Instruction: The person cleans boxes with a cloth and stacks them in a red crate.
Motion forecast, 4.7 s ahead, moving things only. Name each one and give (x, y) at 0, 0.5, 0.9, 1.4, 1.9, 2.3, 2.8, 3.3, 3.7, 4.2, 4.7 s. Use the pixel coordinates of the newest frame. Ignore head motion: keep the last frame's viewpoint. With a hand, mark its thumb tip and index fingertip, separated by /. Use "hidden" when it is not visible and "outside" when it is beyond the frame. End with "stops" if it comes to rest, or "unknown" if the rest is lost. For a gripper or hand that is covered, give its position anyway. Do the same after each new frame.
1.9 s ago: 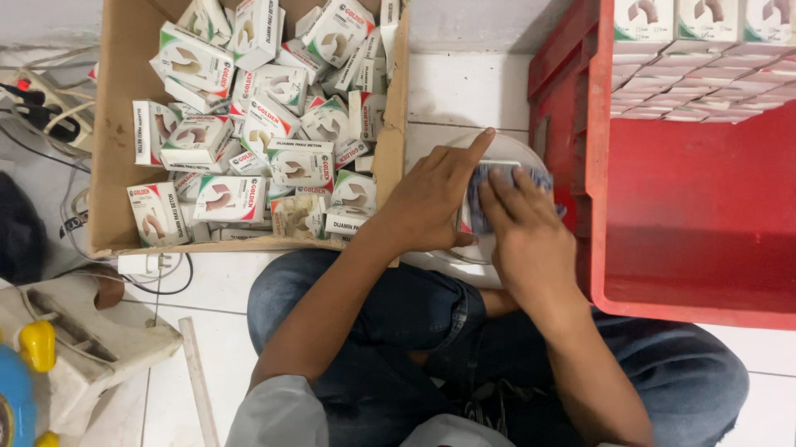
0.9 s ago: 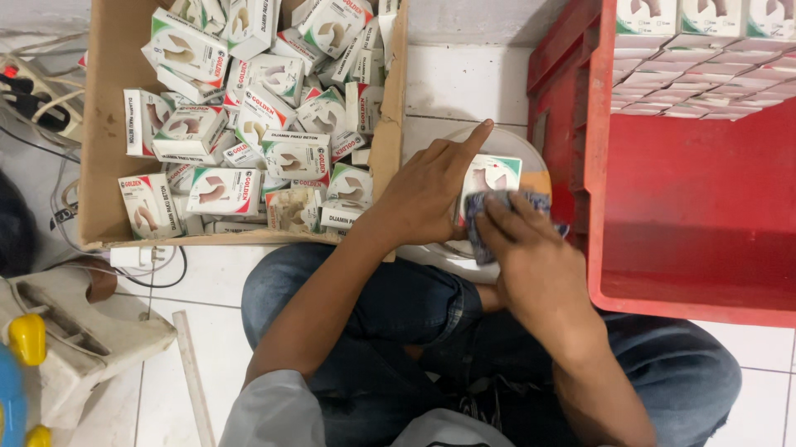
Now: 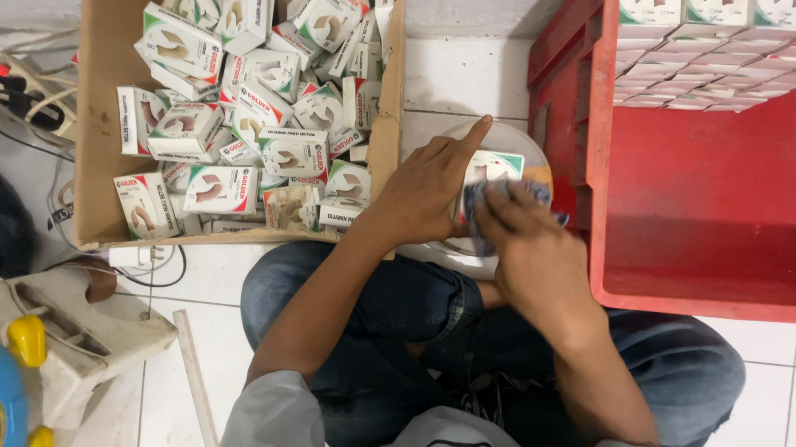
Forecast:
blue patterned cloth: (507, 209) (492, 213) (515, 181) (487, 216) (515, 174) (507, 167) (504, 215) (500, 210) (503, 205) (502, 203) (504, 197)
small white Golden cable clip box: (491, 186) (492, 185) (490, 190) (492, 186) (485, 178) (489, 189) (495, 183) (495, 185) (496, 185) (465, 119) (603, 162)
left hand: (467, 229)/(484, 121) (466, 226)/(482, 123) (468, 234)/(485, 123) (467, 227)/(490, 129) (489, 231)/(483, 106) (486, 235)/(492, 116) (469, 230)/(494, 120) (478, 229)/(490, 120) (476, 232)/(489, 117) (486, 171)/(417, 72) (594, 215)/(580, 96)
right hand: (505, 229)/(475, 203) (495, 228)/(466, 206) (520, 221)/(521, 181) (495, 234)/(461, 223) (536, 195)/(510, 179) (532, 192)/(496, 162) (524, 239)/(483, 220) (505, 230)/(475, 209) (521, 229)/(483, 213) (519, 233)/(492, 203) (637, 214)/(655, 179)

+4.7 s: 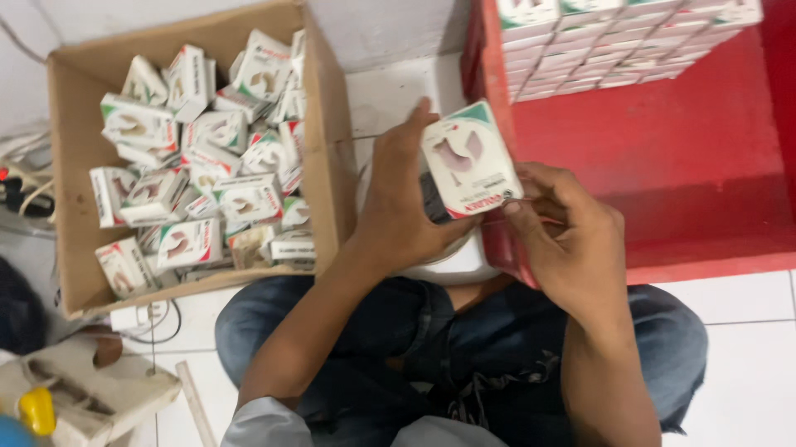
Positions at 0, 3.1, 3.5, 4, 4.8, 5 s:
small white Golden cable clip box: (249, 199) (249, 199) (249, 199) (255, 195) (323, 160) (393, 208)
left hand: (485, 208)/(423, 109) (681, 119)/(701, 97) (288, 140)/(287, 114) (215, 196)/(206, 186) (272, 194)/(267, 168) (373, 249)/(352, 162)

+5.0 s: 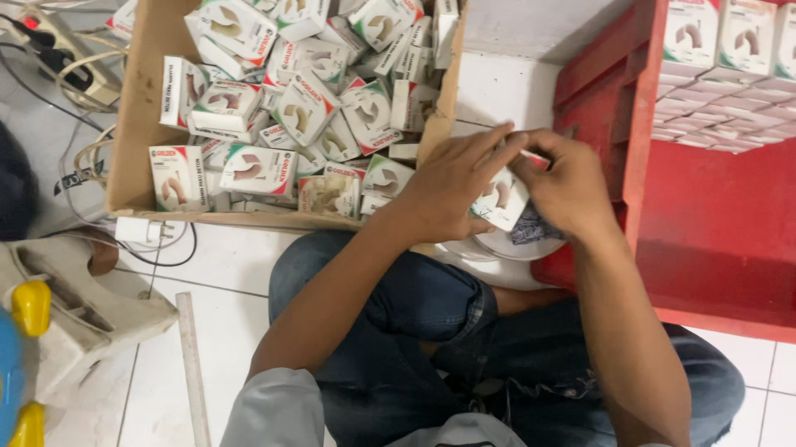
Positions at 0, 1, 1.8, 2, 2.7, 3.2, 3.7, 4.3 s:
blue patterned cloth: (535, 226) (538, 207) (534, 222) (540, 189) (533, 207) (540, 213) (535, 219) (534, 218)
left hand: (489, 229)/(525, 135) (511, 243)/(552, 148) (497, 227)/(535, 136) stops
right hand: (509, 151)/(508, 139) (561, 231)/(546, 202) (537, 237)/(513, 207) (546, 208)/(521, 174) (542, 220)/(518, 183) (550, 229)/(521, 199) (546, 237)/(521, 206) (541, 230)/(518, 204)

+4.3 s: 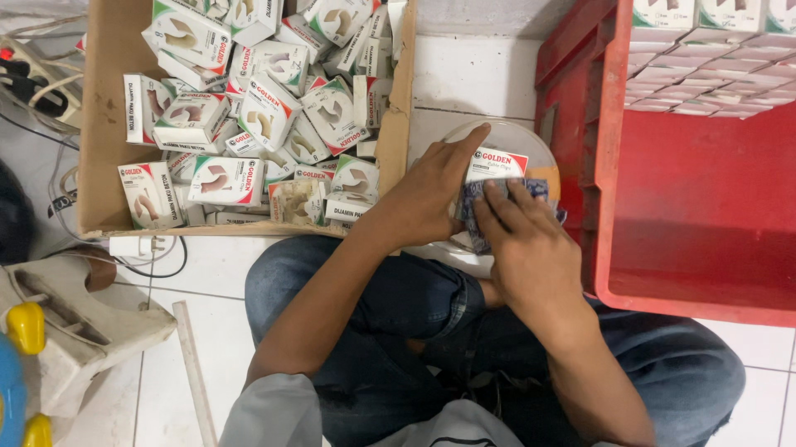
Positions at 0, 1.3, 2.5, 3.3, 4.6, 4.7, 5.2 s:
blue patterned cloth: (502, 209) (497, 205) (503, 185) (491, 224) (523, 198) (492, 222) (522, 168)
small white Golden cable clip box: (491, 183) (492, 184) (485, 186) (495, 186) (488, 200) (490, 187) (488, 195)
left hand: (463, 227)/(486, 127) (467, 229)/(486, 126) (463, 232)/(491, 129) (476, 222)/(490, 131) (490, 241)/(510, 135) (482, 237)/(511, 135) (476, 240)/(500, 126)
right hand: (498, 223)/(474, 198) (498, 219)/(470, 195) (503, 217)/(470, 198) (514, 249)/(477, 238) (556, 226)/(503, 198) (531, 241)/(478, 229) (508, 199)/(481, 175)

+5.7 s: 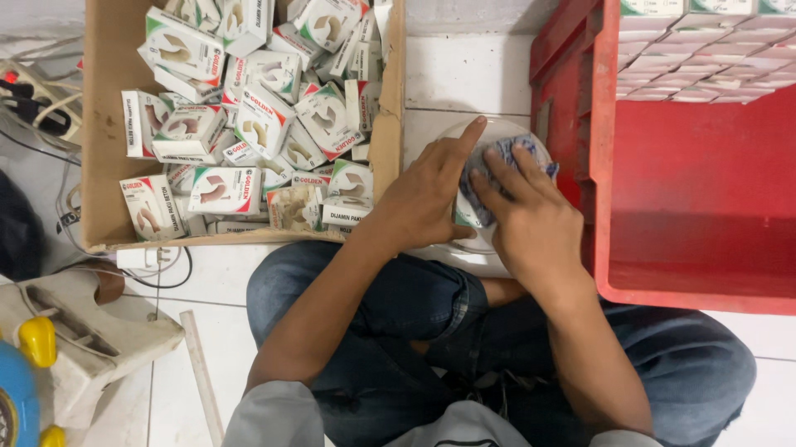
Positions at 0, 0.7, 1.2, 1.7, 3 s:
blue patterned cloth: (510, 171) (498, 206) (496, 208) (494, 203) (501, 173)
right hand: (506, 204)/(473, 183) (502, 225)/(472, 204) (498, 230)/(472, 210) (498, 222)/(465, 201) (501, 213)/(469, 192)

